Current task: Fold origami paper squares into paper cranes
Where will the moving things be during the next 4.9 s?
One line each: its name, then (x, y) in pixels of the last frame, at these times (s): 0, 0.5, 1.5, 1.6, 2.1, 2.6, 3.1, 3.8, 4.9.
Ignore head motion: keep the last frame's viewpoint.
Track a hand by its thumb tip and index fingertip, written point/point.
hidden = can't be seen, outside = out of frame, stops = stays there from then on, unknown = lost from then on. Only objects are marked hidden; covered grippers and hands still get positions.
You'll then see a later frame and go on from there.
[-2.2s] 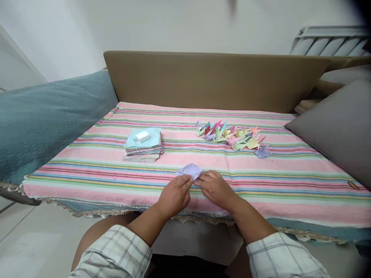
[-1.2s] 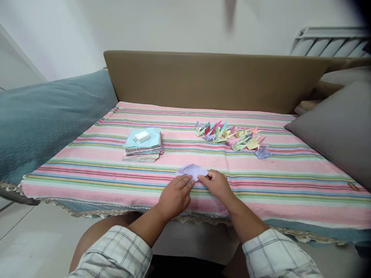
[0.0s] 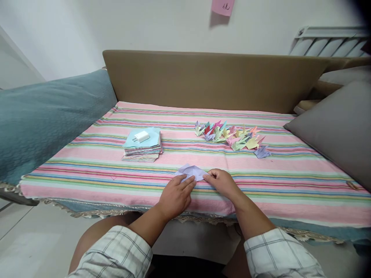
left hand: (188, 193)/(197, 182) (188, 194)/(198, 182) (189, 194)/(198, 182) (189, 194)/(198, 182) (189, 194)/(198, 182) (189, 194)/(198, 182) (189, 193)/(198, 181) (190, 193)/(196, 183) (183, 188)/(182, 176)
right hand: (204, 175)/(209, 182) (204, 175)/(211, 183) (207, 176)/(207, 180) (207, 176)/(207, 181) (213, 177)/(208, 174) (210, 185)/(203, 179) (203, 191)/(194, 184) (200, 190)/(194, 182) (210, 182)/(209, 181)

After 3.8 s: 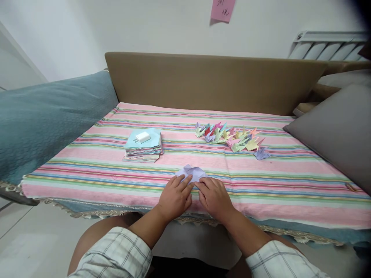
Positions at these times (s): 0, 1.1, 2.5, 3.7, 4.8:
left hand: (190, 193)/(196, 184) (183, 188)/(182, 177) (189, 181)/(191, 180) (188, 190)/(187, 189) (183, 190)/(181, 189)
right hand: (201, 190)/(194, 183) (211, 183)/(209, 182) (209, 176)/(205, 173) (196, 187)/(196, 186) (191, 181)/(196, 181)

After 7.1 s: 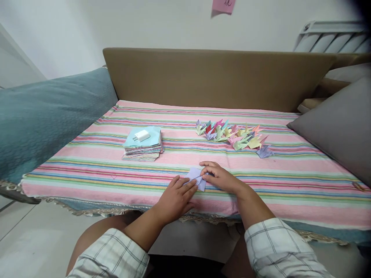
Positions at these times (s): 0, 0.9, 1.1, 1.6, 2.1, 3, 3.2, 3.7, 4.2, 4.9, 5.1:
left hand: (196, 205)/(199, 188) (195, 205)/(199, 188) (195, 204)/(199, 188) (196, 204)/(199, 186) (195, 204)/(198, 186) (196, 205)/(198, 186) (196, 204)/(198, 186) (184, 205)/(190, 188) (185, 209)/(184, 186) (192, 207)/(195, 182) (192, 208)/(198, 186)
right hand: (203, 177)/(201, 178) (205, 179)/(203, 175) (205, 176)/(202, 176) (204, 176)/(203, 177) (201, 179)/(204, 173) (192, 205)/(190, 178) (193, 204)/(192, 177) (194, 208)/(189, 184) (193, 203)/(188, 182) (197, 198)/(195, 181) (200, 193)/(200, 179)

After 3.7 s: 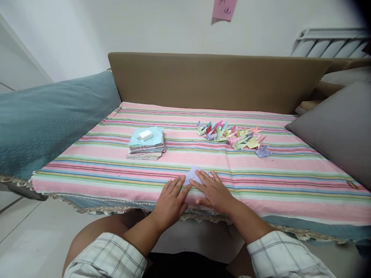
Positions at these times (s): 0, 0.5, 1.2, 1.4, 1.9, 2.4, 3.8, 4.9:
left hand: (186, 202)/(191, 186) (186, 204)/(186, 183) (193, 204)/(196, 180) (193, 205)/(198, 183) (193, 204)/(196, 184) (193, 204)/(199, 182) (192, 204)/(198, 182) (172, 203)/(178, 187)
right hand: (195, 204)/(190, 181) (194, 200)/(189, 180) (198, 195)/(196, 179) (200, 190)/(201, 177) (186, 203)/(185, 177) (195, 195)/(195, 175) (201, 182)/(212, 167) (197, 194)/(197, 176)

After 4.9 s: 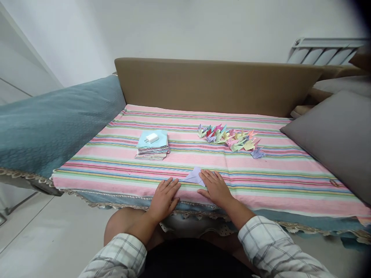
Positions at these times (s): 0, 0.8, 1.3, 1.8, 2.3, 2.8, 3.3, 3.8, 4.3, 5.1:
left hand: (177, 198)/(182, 184) (193, 173)/(188, 175) (181, 170)/(181, 167) (180, 178)/(182, 172) (186, 179)/(188, 176) (189, 179)/(192, 176) (194, 187)/(193, 181) (191, 183)/(193, 181) (193, 181)/(194, 181) (197, 182)/(202, 175)
right hand: (198, 191)/(198, 174) (201, 174)/(195, 178) (198, 175)/(200, 168) (198, 175)/(194, 174) (196, 177)/(194, 174) (196, 177)/(194, 174) (196, 177)/(194, 174) (196, 180)/(194, 173) (198, 178)/(195, 175) (200, 176)/(197, 174)

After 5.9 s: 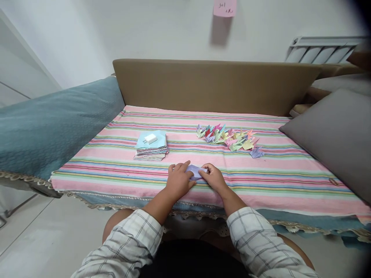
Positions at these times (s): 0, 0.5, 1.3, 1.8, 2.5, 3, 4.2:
lavender origami paper: (195, 172) (192, 177) (187, 175) (188, 174) (186, 176) stops
left hand: (195, 183)/(194, 177) (186, 180)/(187, 179) (182, 183)/(182, 180) (180, 181)/(189, 179) (184, 184)/(185, 180) (184, 182)/(180, 185) (174, 185)/(176, 179)
right hand: (200, 171)/(201, 170) (200, 176)/(194, 171) (192, 178)/(194, 181) (192, 183)/(190, 180) (190, 182)/(190, 180) (190, 179)/(193, 184) (189, 180)/(192, 179)

